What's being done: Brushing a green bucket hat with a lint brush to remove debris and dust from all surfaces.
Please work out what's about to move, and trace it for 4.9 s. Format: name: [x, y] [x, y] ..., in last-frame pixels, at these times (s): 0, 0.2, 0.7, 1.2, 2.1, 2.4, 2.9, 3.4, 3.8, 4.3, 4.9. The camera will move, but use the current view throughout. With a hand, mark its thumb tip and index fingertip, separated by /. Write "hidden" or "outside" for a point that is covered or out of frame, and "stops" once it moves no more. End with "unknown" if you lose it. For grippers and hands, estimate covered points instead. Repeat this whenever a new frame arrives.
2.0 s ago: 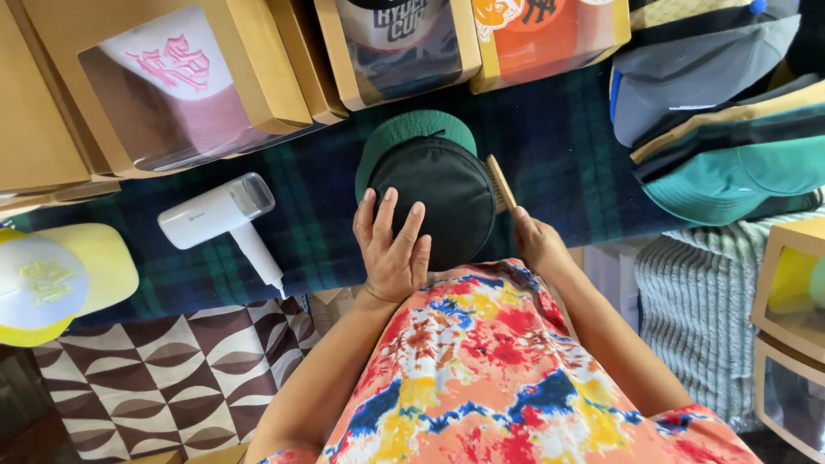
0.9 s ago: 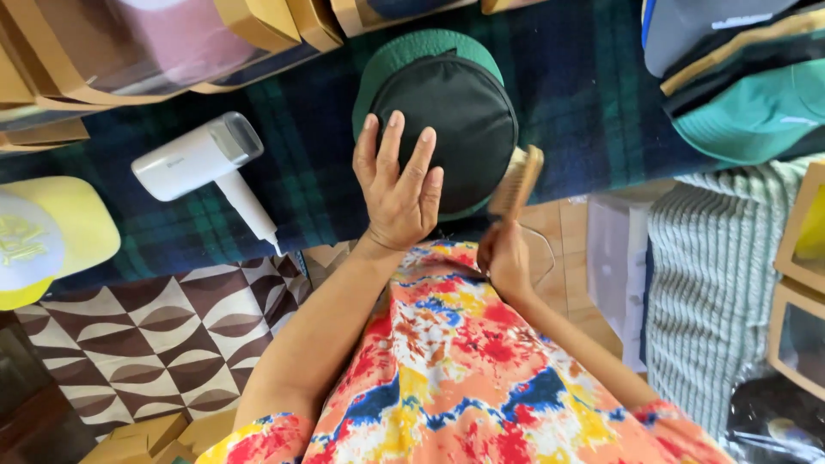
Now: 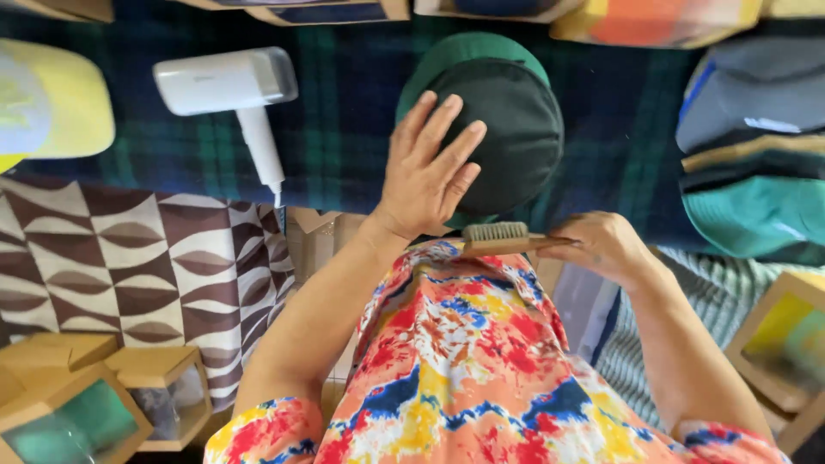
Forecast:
wooden lint brush: [503, 241] [496, 250] [415, 234] [386, 178] [409, 130] [401, 106] [398, 80] [505, 201] [512, 31] [479, 160] [412, 69]
left hand: [475, 166]/[482, 124] [423, 169]/[413, 129] [451, 258]/[462, 246] [395, 207]/[402, 208] [390, 171]/[395, 174] [383, 137]/[385, 144] [381, 143]/[367, 138] [461, 193]/[431, 186] [493, 98]/[445, 96] [434, 165]/[402, 168] [392, 132]/[373, 139]
right hand: [540, 250]/[546, 237] [536, 251]/[543, 241] [463, 258]/[458, 247] [504, 152]/[508, 137] [521, 131]/[511, 131] [516, 135]/[511, 133] [542, 144]/[550, 119] [575, 144]/[569, 129] [570, 148]/[566, 135] [572, 138]/[563, 125] [568, 137]/[576, 120]

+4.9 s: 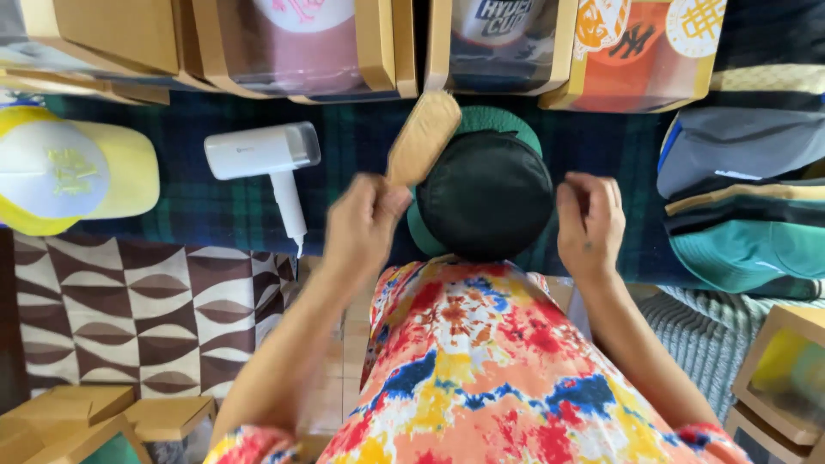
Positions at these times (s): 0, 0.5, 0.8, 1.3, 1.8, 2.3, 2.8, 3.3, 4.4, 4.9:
wooden lint brush: [421, 142] [550, 136] [452, 211] [536, 108] [470, 231] [524, 208] [567, 229] [549, 181] [545, 150] [551, 52]
left hand: [406, 192]/[389, 198] [433, 230]/[425, 205] [440, 248]/[436, 230] [438, 245]/[433, 236] [427, 242]/[423, 239] [428, 247]/[424, 242] [426, 245]/[423, 236] [433, 243]/[432, 229] [400, 197]/[400, 198] [514, 108]/[519, 65]
right hand: [556, 191]/[561, 177] [548, 214]/[562, 181] [501, 235]/[512, 224] [543, 148]/[562, 147] [520, 243]/[523, 233] [553, 251]/[559, 246] [575, 260]/[564, 261] [564, 210]/[550, 219] [579, 155]/[573, 170] [487, 191]/[503, 144]

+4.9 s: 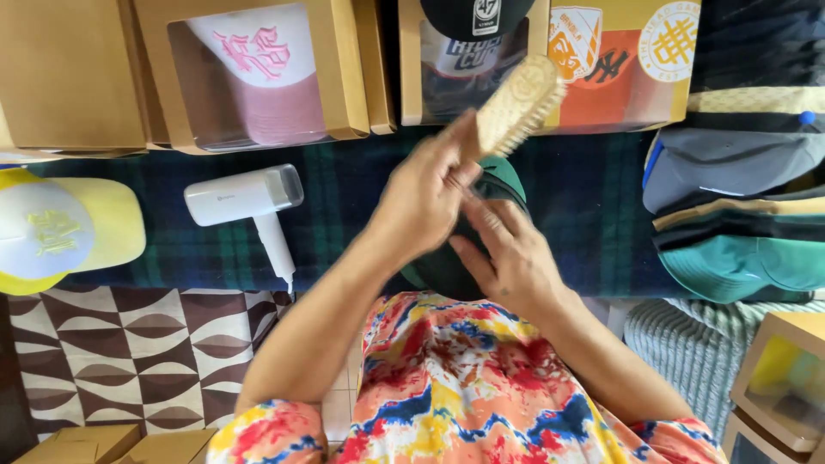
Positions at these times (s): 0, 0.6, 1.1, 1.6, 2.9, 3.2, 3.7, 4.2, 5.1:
wooden lint brush: [513, 111] [461, 142] [434, 152] [426, 174] [419, 159] [394, 192] [392, 215] [394, 187] [521, 158]
left hand: [480, 167]/[483, 123] [439, 154]/[439, 147] [400, 178]/[407, 158] [396, 210]/[393, 182] [384, 193]/[394, 170] [371, 215]/[378, 195] [384, 259]/[372, 235] [379, 209]/[386, 188] [484, 251]/[472, 225]
right hand: [462, 242]/[474, 196] [476, 241]/[478, 223] [478, 240]/[477, 221] [478, 239]/[478, 221] [481, 238]/[479, 221] [482, 238]/[479, 220] [480, 236]/[478, 218] [480, 236]/[478, 218] [536, 219]/[563, 166]

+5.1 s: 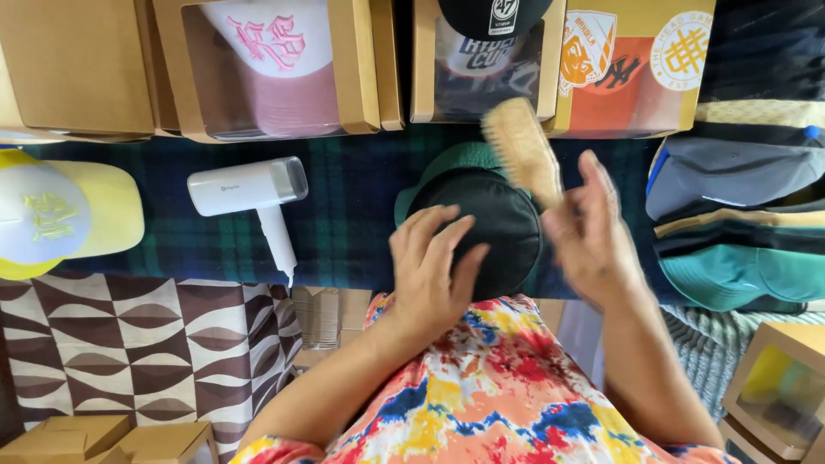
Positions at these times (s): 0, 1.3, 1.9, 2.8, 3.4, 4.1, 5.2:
wooden lint brush: [527, 157] [544, 207] [535, 259] [519, 300] [507, 290] [384, 296] [385, 248]
left hand: [489, 250]/[479, 224] [450, 272]/[446, 239] [407, 261]/[407, 264] [407, 262]/[404, 264] [410, 262]/[409, 262] [414, 313]/[419, 306] [390, 274]/[383, 256]
right hand: [540, 219]/[569, 167] [550, 245]/[537, 249] [539, 290]/[520, 296] [525, 338]/[530, 331] [537, 304]/[540, 296] [481, 336]/[478, 333] [472, 229]/[477, 222]

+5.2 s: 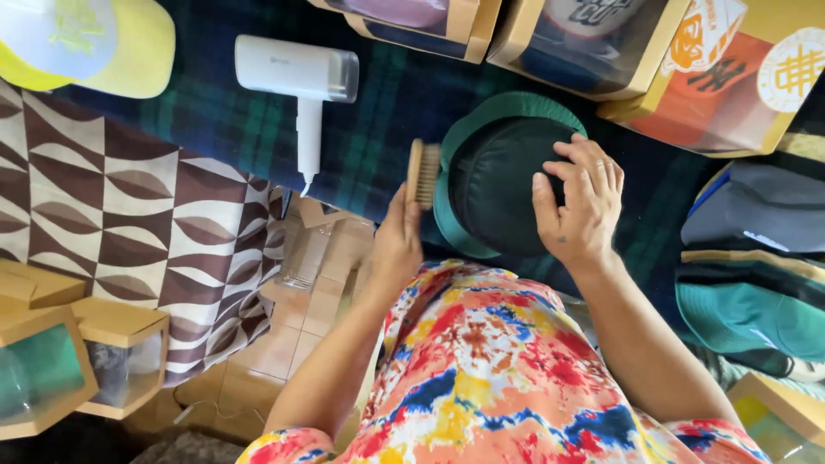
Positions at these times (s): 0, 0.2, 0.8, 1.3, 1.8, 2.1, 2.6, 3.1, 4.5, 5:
wooden lint brush: [421, 178] [432, 172] [449, 138] [481, 112] [430, 194] [429, 217] [439, 162] [518, 108] [569, 129] [598, 129]
left hand: [419, 206]/[415, 188] [423, 189]/[416, 172] [432, 149]/[437, 124] [444, 150]/[439, 110] [430, 218]/[419, 192] [425, 238]/[416, 214] [430, 194]/[423, 164] [473, 130]/[484, 103] [558, 234]/[572, 219] [555, 236]/[574, 219]
right hand: [537, 171]/[546, 165] [541, 170]/[546, 166] [545, 170]/[550, 167] [542, 170]/[547, 168] [544, 169]/[548, 166] [544, 169]/[548, 165] [544, 167]/[548, 164] [543, 170]/[547, 167] [605, 148]/[598, 141] [618, 175]/[604, 170]

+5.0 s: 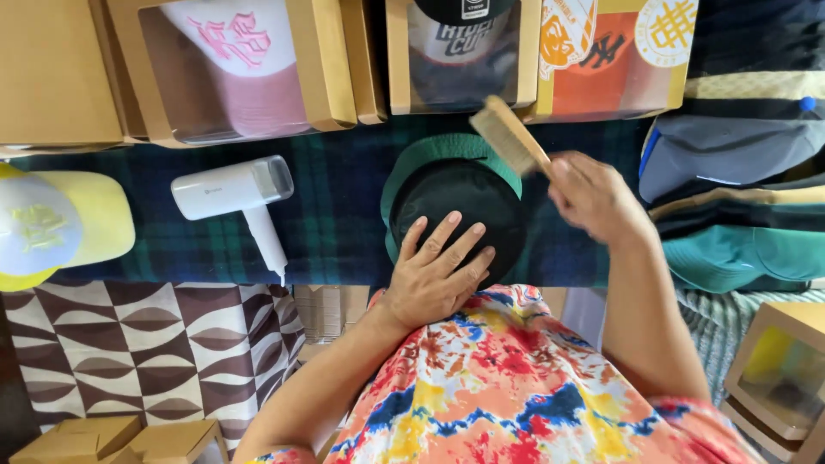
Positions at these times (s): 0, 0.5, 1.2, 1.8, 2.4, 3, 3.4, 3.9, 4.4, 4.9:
wooden lint brush: [513, 139] [525, 191] [547, 241] [522, 301] [483, 310] [429, 307] [448, 236] [472, 204] [564, 181] [558, 190]
left hand: [488, 274]/[499, 254] [488, 276]/[501, 254] [486, 276]/[500, 252] [485, 270]/[490, 242] [390, 242]/[377, 233] [406, 252]/[408, 251] [404, 252]/[405, 257] [410, 256]/[410, 253] [403, 256]/[404, 252] [399, 254]/[397, 249]
right hand: [546, 175]/[535, 171] [548, 208]/[539, 216] [539, 281]/[516, 285] [544, 331]/[547, 326] [513, 316]/[516, 304] [462, 317]/[465, 307] [494, 268]/[501, 256] [514, 235]/[543, 237] [565, 227]/[580, 231] [560, 220]/[576, 204]

